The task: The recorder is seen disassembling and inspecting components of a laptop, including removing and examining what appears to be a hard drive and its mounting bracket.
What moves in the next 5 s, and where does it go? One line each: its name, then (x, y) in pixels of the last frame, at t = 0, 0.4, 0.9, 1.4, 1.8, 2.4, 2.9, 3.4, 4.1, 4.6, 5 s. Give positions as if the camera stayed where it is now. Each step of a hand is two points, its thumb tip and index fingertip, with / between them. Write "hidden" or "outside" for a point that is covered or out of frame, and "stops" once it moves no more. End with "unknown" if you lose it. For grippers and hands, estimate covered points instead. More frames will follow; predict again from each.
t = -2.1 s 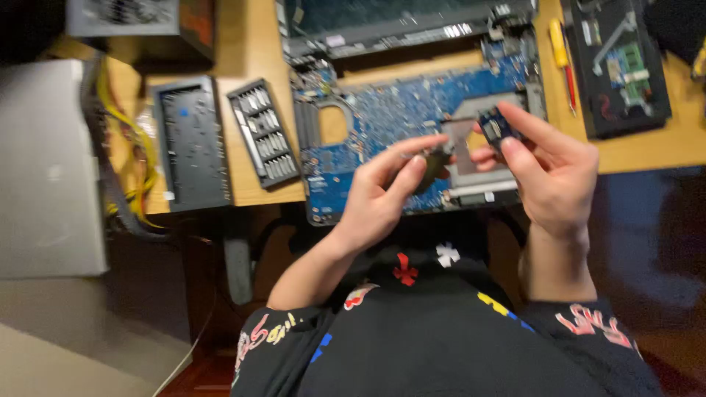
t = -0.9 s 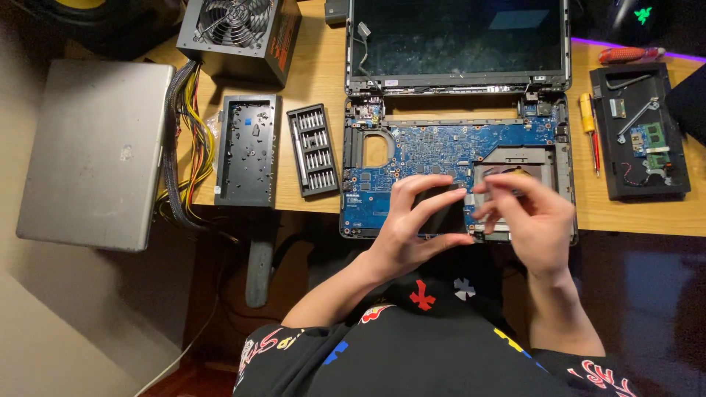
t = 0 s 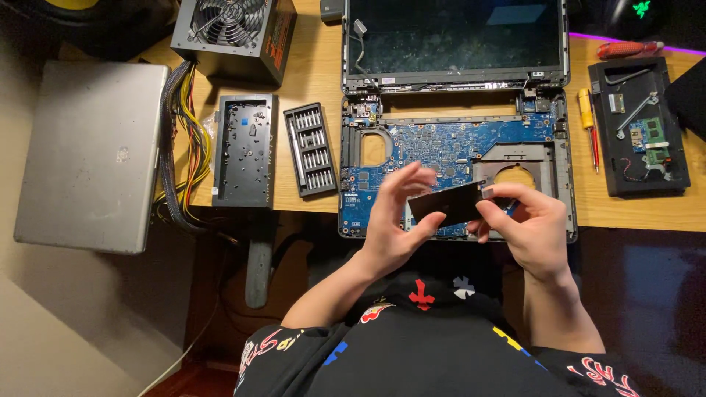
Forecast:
flat black and silver drive bracket: (446, 205) (437, 210) (428, 206) (428, 206) (430, 207) (437, 214) (432, 210) (430, 210) (420, 190) stops
small blue circuit board: (499, 201) (493, 208) (496, 194) (498, 191) (501, 192) (488, 199) (469, 192) (475, 195) (476, 177) (476, 166) (474, 165)
left hand: (441, 215)/(411, 169) (445, 217)/(450, 208) (436, 209)/(439, 201) (437, 210)/(441, 199) (437, 211)/(441, 200) (442, 213)/(455, 201) (444, 212)/(451, 195) (440, 211)/(443, 204) (427, 182)/(442, 171) (427, 182)/(441, 170) (430, 180)/(441, 164)
right hand: (483, 206)/(481, 194) (476, 216)/(474, 202) (492, 198)/(496, 167) (491, 196)/(490, 183) (492, 198)/(492, 182) (476, 210)/(476, 187) (469, 193)/(470, 181) (469, 196)/(475, 184) (489, 183)/(486, 165) (492, 175)/(489, 158) (488, 173)/(488, 153)

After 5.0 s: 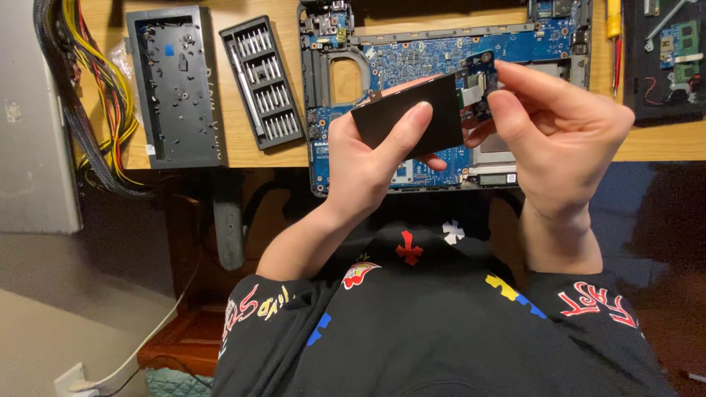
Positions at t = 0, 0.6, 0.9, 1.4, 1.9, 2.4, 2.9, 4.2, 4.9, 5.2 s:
flat black and silver drive bracket: (408, 119) (404, 115) (402, 117) (403, 118) (410, 120) (420, 125) (435, 160) (434, 146) (421, 170) (429, 152)
small blue circuit board: (480, 85) (476, 86) (472, 87) (472, 86) (477, 88) (484, 90) (468, 125) (474, 111) (487, 150) (470, 129)
left hand: (420, 112)/(434, 84) (416, 110)/(429, 78) (415, 111)/(427, 87) (417, 112)/(429, 88) (426, 114)/(440, 94) (432, 120)/(447, 94) (442, 146)/(454, 110) (440, 132)/(438, 112) (454, 169)/(449, 148) (437, 149)/(429, 141)
right hand: (498, 95)/(500, 64) (497, 92)/(499, 63) (490, 93)/(497, 64) (486, 95)/(495, 75) (482, 96)/(491, 71) (486, 104)/(488, 83) (472, 134)/(468, 121) (469, 129)/(489, 73) (472, 153)/(518, 101) (466, 141)/(476, 130)

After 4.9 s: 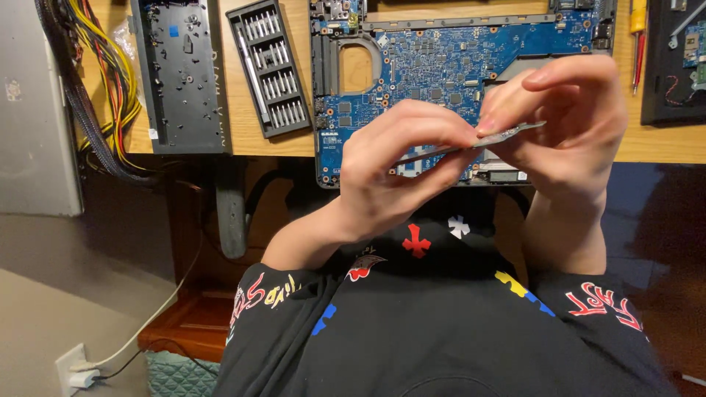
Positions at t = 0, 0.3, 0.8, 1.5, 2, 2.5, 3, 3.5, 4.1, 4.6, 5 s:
flat black and silver drive bracket: (432, 154) (441, 135) (450, 134) (491, 129) (485, 127) (458, 127) (416, 139) (447, 140) (462, 181) (448, 138) (448, 96)
small blue circuit board: (505, 135) (487, 111) (482, 99) (473, 103) (459, 70) (448, 63) (416, 65) (433, 67) (454, 109) (436, 82) hidden
left hand: (467, 154)/(465, 131) (451, 132)/(443, 124) (448, 119)/(438, 109) (432, 118)/(431, 107) (430, 98)/(428, 96) (415, 96)/(414, 88) (384, 91)/(385, 82) (397, 98)/(397, 88) (422, 113)/(428, 106) (415, 84)/(431, 68) (213, 76)/(217, 40)
right hand: (487, 138)/(541, 81) (482, 124)/(492, 113) (478, 119)/(486, 102) (481, 122)/(490, 107) (496, 93)/(489, 88) (486, 108)/(488, 80) (485, 114)/(467, 111) (479, 134)/(452, 120) (493, 178)/(440, 112) (464, 157)/(460, 86) (459, 114)/(474, 75)

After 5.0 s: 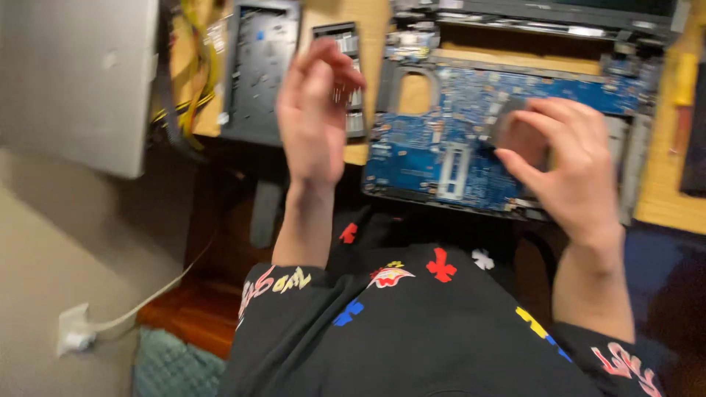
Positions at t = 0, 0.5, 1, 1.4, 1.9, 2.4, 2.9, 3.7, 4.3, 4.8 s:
silver precision screwdriver: (327, 80) (327, 80) (368, 101) (413, 124) (490, 162) (560, 140) (582, 128) (544, 155) (508, 177) (504, 182)
left hand: (320, 71)/(332, 44) (277, 52)/(277, 34) (338, 50)/(326, 40) (334, 44)/(321, 36) (463, 161)/(468, 142) (263, 54)/(254, 52) (266, 56)/(259, 58) (391, 86)/(405, 89) (457, 162)/(464, 157) (453, 171)/(457, 164)
right hand: (503, 153)/(525, 122) (515, 147)/(531, 124) (518, 149)/(525, 127) (518, 148)/(527, 129) (493, 181)/(494, 155) (571, 148)/(575, 144) (597, 150)/(594, 147) (558, 165)/(556, 155) (521, 188)/(532, 173) (518, 193)/(528, 177)

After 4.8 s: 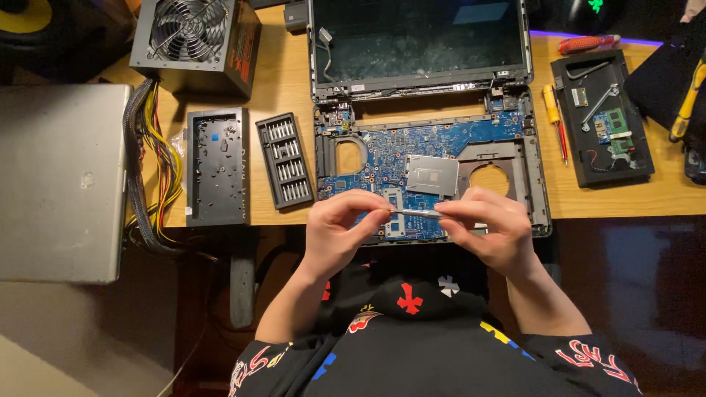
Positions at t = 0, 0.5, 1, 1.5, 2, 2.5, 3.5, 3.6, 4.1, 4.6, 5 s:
silver precision screwdriver: (430, 214) (425, 217) (429, 220) (431, 221) (437, 218) (441, 218) (436, 217) (436, 217) (444, 222) (457, 212) (486, 200)
left hand: (383, 215)/(385, 209) (380, 210)/(383, 205) (383, 206)/(388, 203) (385, 209)/(390, 208) (389, 205)/(397, 204) (392, 203)/(404, 205) (392, 205)/(399, 200) (394, 205)/(399, 200) (406, 218)/(410, 209) (400, 204)/(407, 175) (399, 179)/(395, 148)
right hand: (441, 221)/(442, 206) (437, 226)/(436, 211) (439, 229)/(437, 215) (437, 229)/(438, 216) (444, 225)/(447, 214) (449, 222)/(454, 212) (445, 222)/(446, 212) (443, 222)/(446, 212) (448, 228)/(455, 216) (461, 217)/(469, 208) (484, 202)/(494, 193)

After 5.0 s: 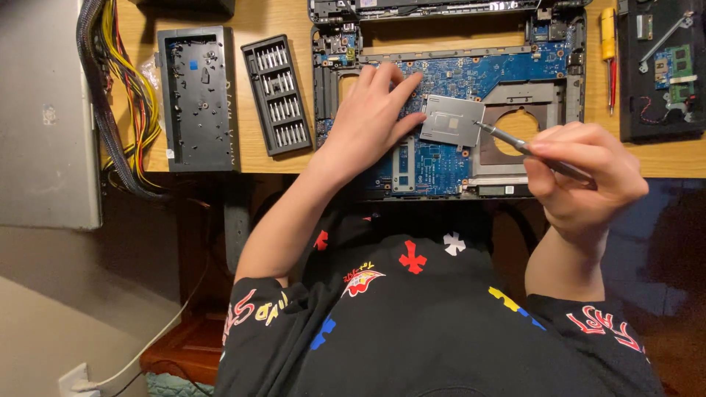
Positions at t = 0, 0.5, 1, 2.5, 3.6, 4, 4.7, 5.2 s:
flat black and silver drive bracket: (452, 120) (457, 120) (450, 108) (448, 124) (452, 102) (458, 101) (467, 108) (472, 111)
silver precision screwdriver: (529, 150) (541, 148) (529, 149) (476, 141) (476, 150) (476, 150) (468, 150) (471, 157)
left hand: (419, 116)/(417, 77) (422, 111)/(418, 90) (417, 104)/(425, 86) (421, 117)/(423, 100) (429, 120)/(428, 101) (428, 121)/(428, 102) stops
right hand: (526, 153)/(541, 142) (533, 148)/(552, 138) (525, 150)/(541, 140) (477, 146)/(485, 135) (472, 153)/(488, 148) (474, 152)/(490, 145) (470, 157)/(485, 149) (466, 159)/(487, 148)

